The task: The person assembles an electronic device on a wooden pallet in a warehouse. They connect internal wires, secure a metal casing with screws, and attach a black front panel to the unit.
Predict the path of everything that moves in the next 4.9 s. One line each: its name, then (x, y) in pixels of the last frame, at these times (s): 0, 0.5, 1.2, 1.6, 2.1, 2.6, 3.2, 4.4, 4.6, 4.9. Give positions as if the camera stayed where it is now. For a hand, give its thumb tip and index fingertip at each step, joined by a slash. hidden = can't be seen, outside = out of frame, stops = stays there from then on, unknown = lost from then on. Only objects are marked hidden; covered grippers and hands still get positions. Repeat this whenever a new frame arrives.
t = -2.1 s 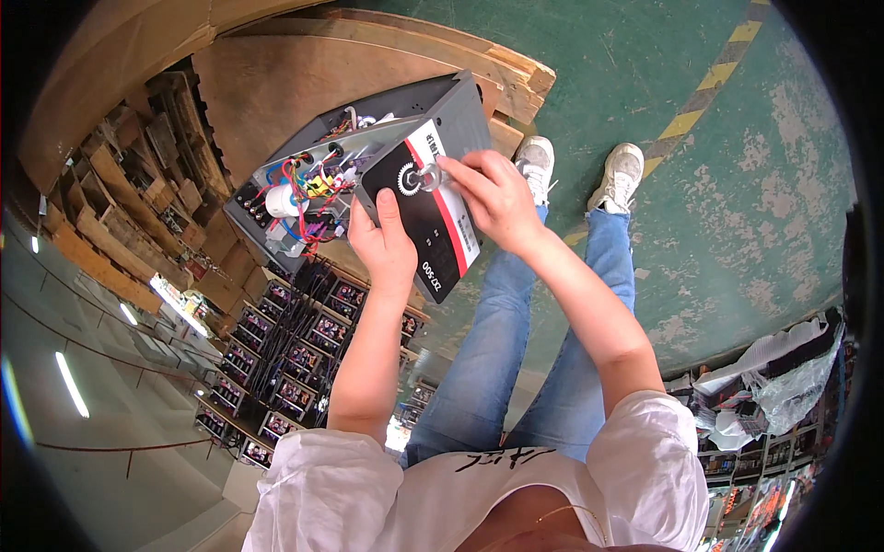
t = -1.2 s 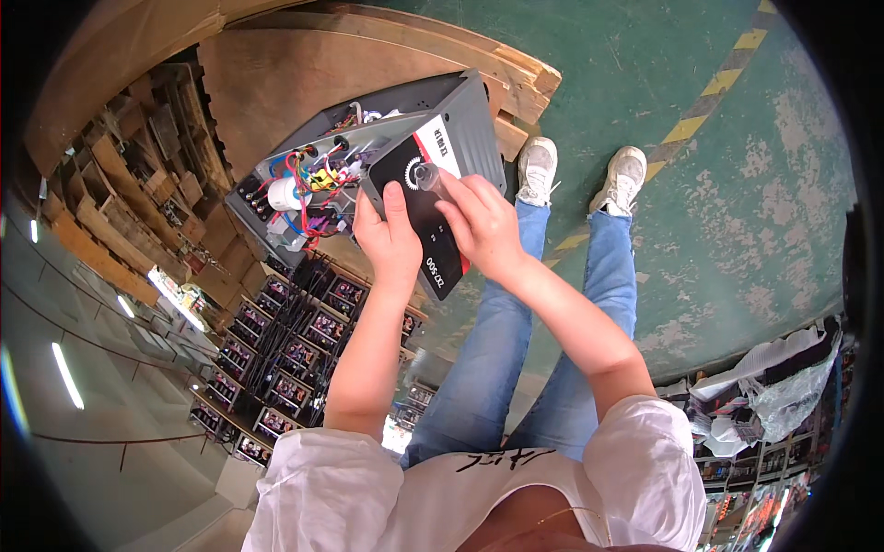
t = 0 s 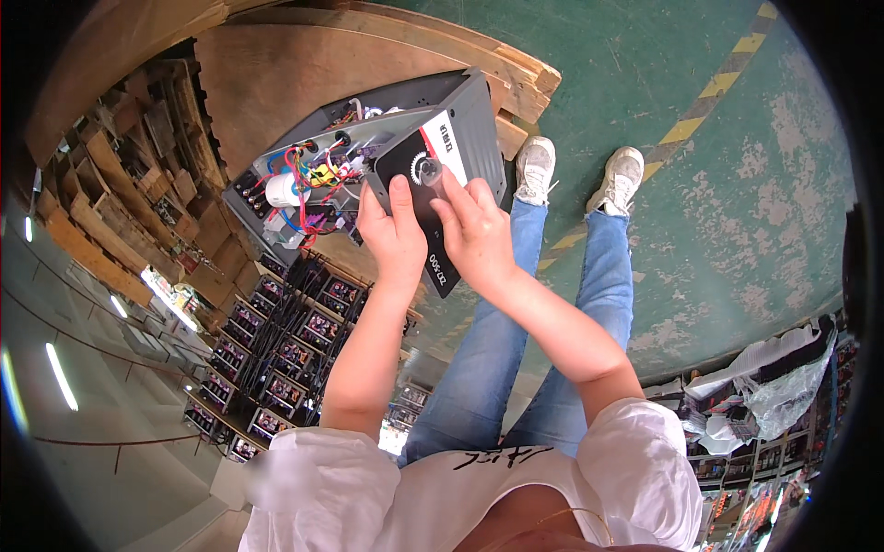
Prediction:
open welding machine chassis with black front panel: (365, 175) (362, 174) (364, 174) (363, 175) (362, 175) (368, 177) (374, 166) (389, 171) stops
small silver wrench: (435, 178) (445, 164) (439, 180) (439, 162) (438, 177) (600, 213) hidden hidden hidden hidden
left hand: (396, 178)/(396, 164) (398, 179)/(396, 168) (398, 177)/(398, 167) (396, 179)/(395, 164) (394, 177)/(395, 169) (433, 168)/(410, 158) (470, 155)/(453, 155) (499, 159)/(480, 161) (500, 155)/(482, 156) (500, 152)/(479, 150)
right hand: (440, 207)/(444, 172) (467, 177)/(453, 146) (444, 206)/(446, 169) (476, 167)/(444, 141) (449, 196)/(442, 157) (602, 232)/(606, 207) unknown

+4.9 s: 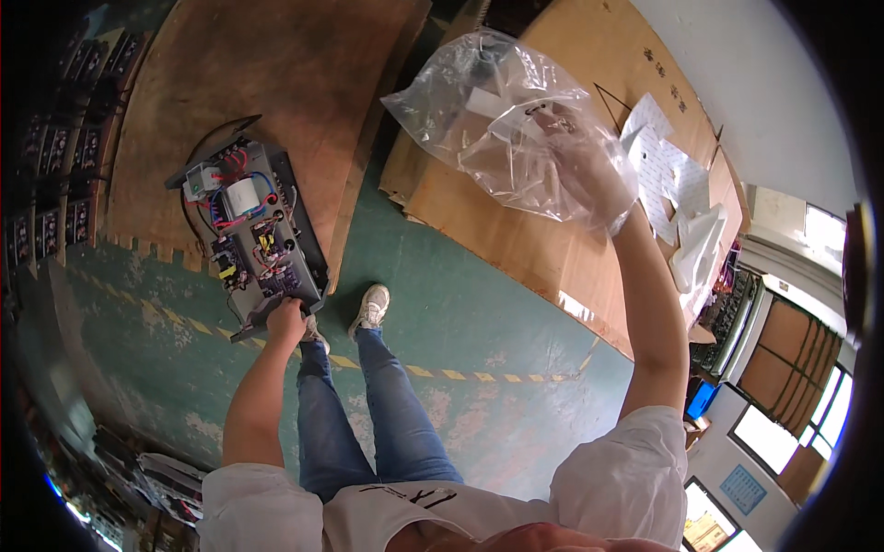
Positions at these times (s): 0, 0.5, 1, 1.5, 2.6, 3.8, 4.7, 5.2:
clear plastic bag: (508, 131) (532, 166) (525, 167) (550, 227) (538, 218) hidden (336, 446) (336, 446)
black control knob: (512, 98) (512, 98) (512, 98) (512, 98) hidden (321, 318) (327, 298) (328, 296)
left hand: (306, 318)/(300, 305) (311, 320)/(304, 305) (355, 283)/(342, 239) (576, 306)/(579, 301) (445, 285)/(455, 260) (297, 313)/(297, 295) (305, 305)/(302, 283) (306, 301)/(303, 281)
right hand: (549, 153)/(537, 132) (593, 219)/(589, 212) (560, 197)/(559, 184) (549, 192)/(543, 155) (628, 286)/(615, 262) (316, 331)/(322, 319) (316, 303)/(309, 304) (313, 299)/(318, 300)

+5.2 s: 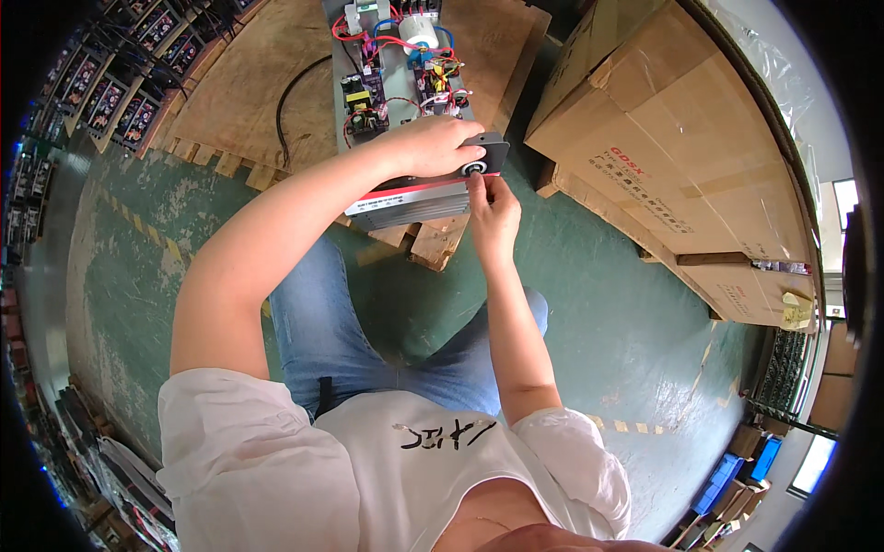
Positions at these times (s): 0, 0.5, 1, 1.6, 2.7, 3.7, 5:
black control knob: (480, 204) (484, 199) (489, 193) (506, 184) (502, 190) hidden hidden
right hand: (475, 178)/(474, 191) (473, 201)/(466, 205) (481, 205)/(489, 189) (499, 191)/(503, 180) (481, 172)/(486, 179) (484, 169)/(472, 181) (474, 215)/(471, 209)

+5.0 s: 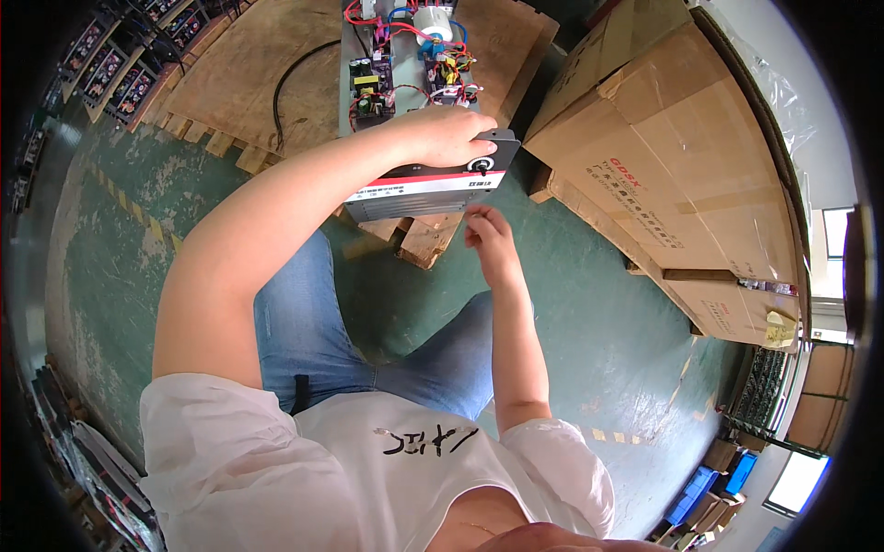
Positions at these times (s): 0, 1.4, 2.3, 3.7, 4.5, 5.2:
open welding machine chassis with black front panel: (412, 88) (410, 89) (413, 87) (415, 88) (390, 98) (396, 91)
black control knob: hidden (486, 193) (487, 176) (485, 175) (457, 166) (468, 167)
left hand: (491, 152)/(486, 134) (488, 151)/(485, 135) (498, 151)/(482, 146) (506, 155)/(483, 147) (467, 136)/(465, 130) (473, 138)/(470, 129)
right hand: (471, 214)/(468, 208) (498, 199)/(489, 182) (483, 187)/(497, 172) (480, 180)/(492, 167) (443, 177)/(464, 186) (458, 166)/(471, 183)

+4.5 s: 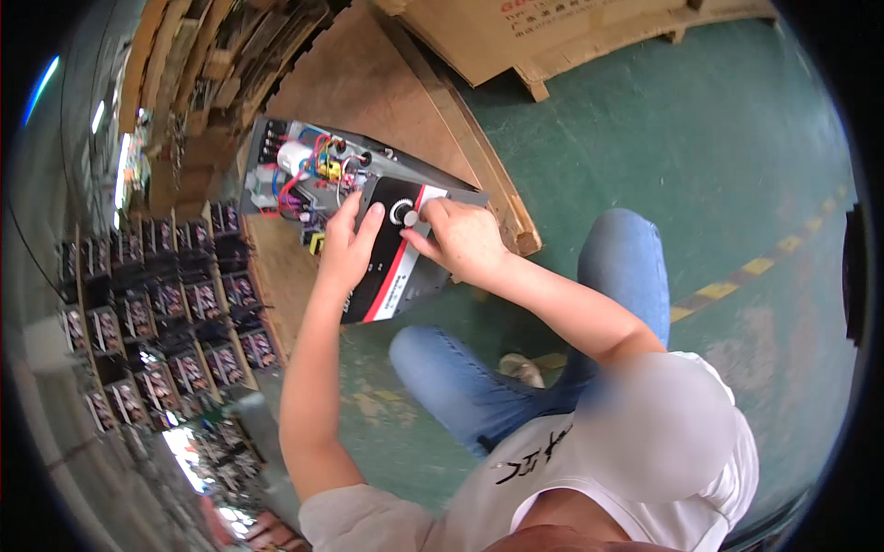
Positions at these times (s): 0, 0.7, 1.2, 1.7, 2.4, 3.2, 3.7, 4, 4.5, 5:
open welding machine chassis with black front panel: (356, 207) (351, 202) (356, 193) (359, 194) (353, 189) (404, 164) (344, 196) (366, 198) (366, 198) (380, 197)
black control knob: (410, 218) (410, 215) (424, 213) (428, 208) hidden hidden hidden hidden hidden hidden
left hand: (377, 206)/(379, 195) (376, 207)/(378, 193) (404, 200)/(390, 186) (402, 196)/(398, 197) (395, 192)/(389, 187) (453, 482)/(451, 470) outside outside outside (421, 278)/(413, 277)
right hand: (414, 237)/(434, 220) (401, 228)/(430, 216) (429, 219)/(416, 201) (438, 212)/(421, 202) (437, 185)/(397, 150) (477, 138)/(476, 137) (345, 343)/(356, 328) (414, 170)/(424, 165) (448, 58)/(467, 49) (296, 127)/(286, 135)

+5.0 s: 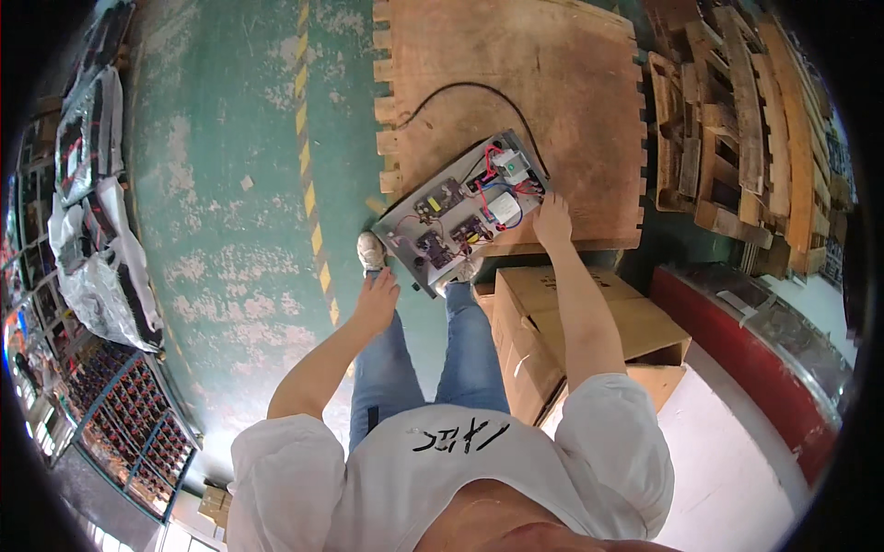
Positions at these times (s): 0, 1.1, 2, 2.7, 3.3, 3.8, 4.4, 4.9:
open welding machine chassis with black front panel: (461, 213) (445, 234) (449, 231) (454, 230) (463, 225) (439, 235) (236, 302) (148, 186)
black power cable: (481, 86) (481, 86) (656, 148) (477, 210) (473, 210) (453, 232) (244, 289) (168, 143)
left hand: (393, 299)/(395, 287) (384, 282)/(383, 276) (384, 273)/(383, 270) (389, 271)/(390, 270) (398, 278)/(398, 275) (364, 295)/(364, 293) (197, 449)/(193, 449) (97, 332)/(95, 329)
right hand: (541, 211)/(547, 195) (546, 175)/(544, 187) (639, 138)/(647, 111) (543, 228)/(540, 222) (545, 219)/(544, 218) (528, 240)/(531, 239) (263, 293)/(260, 278) (135, 53)/(133, 53)

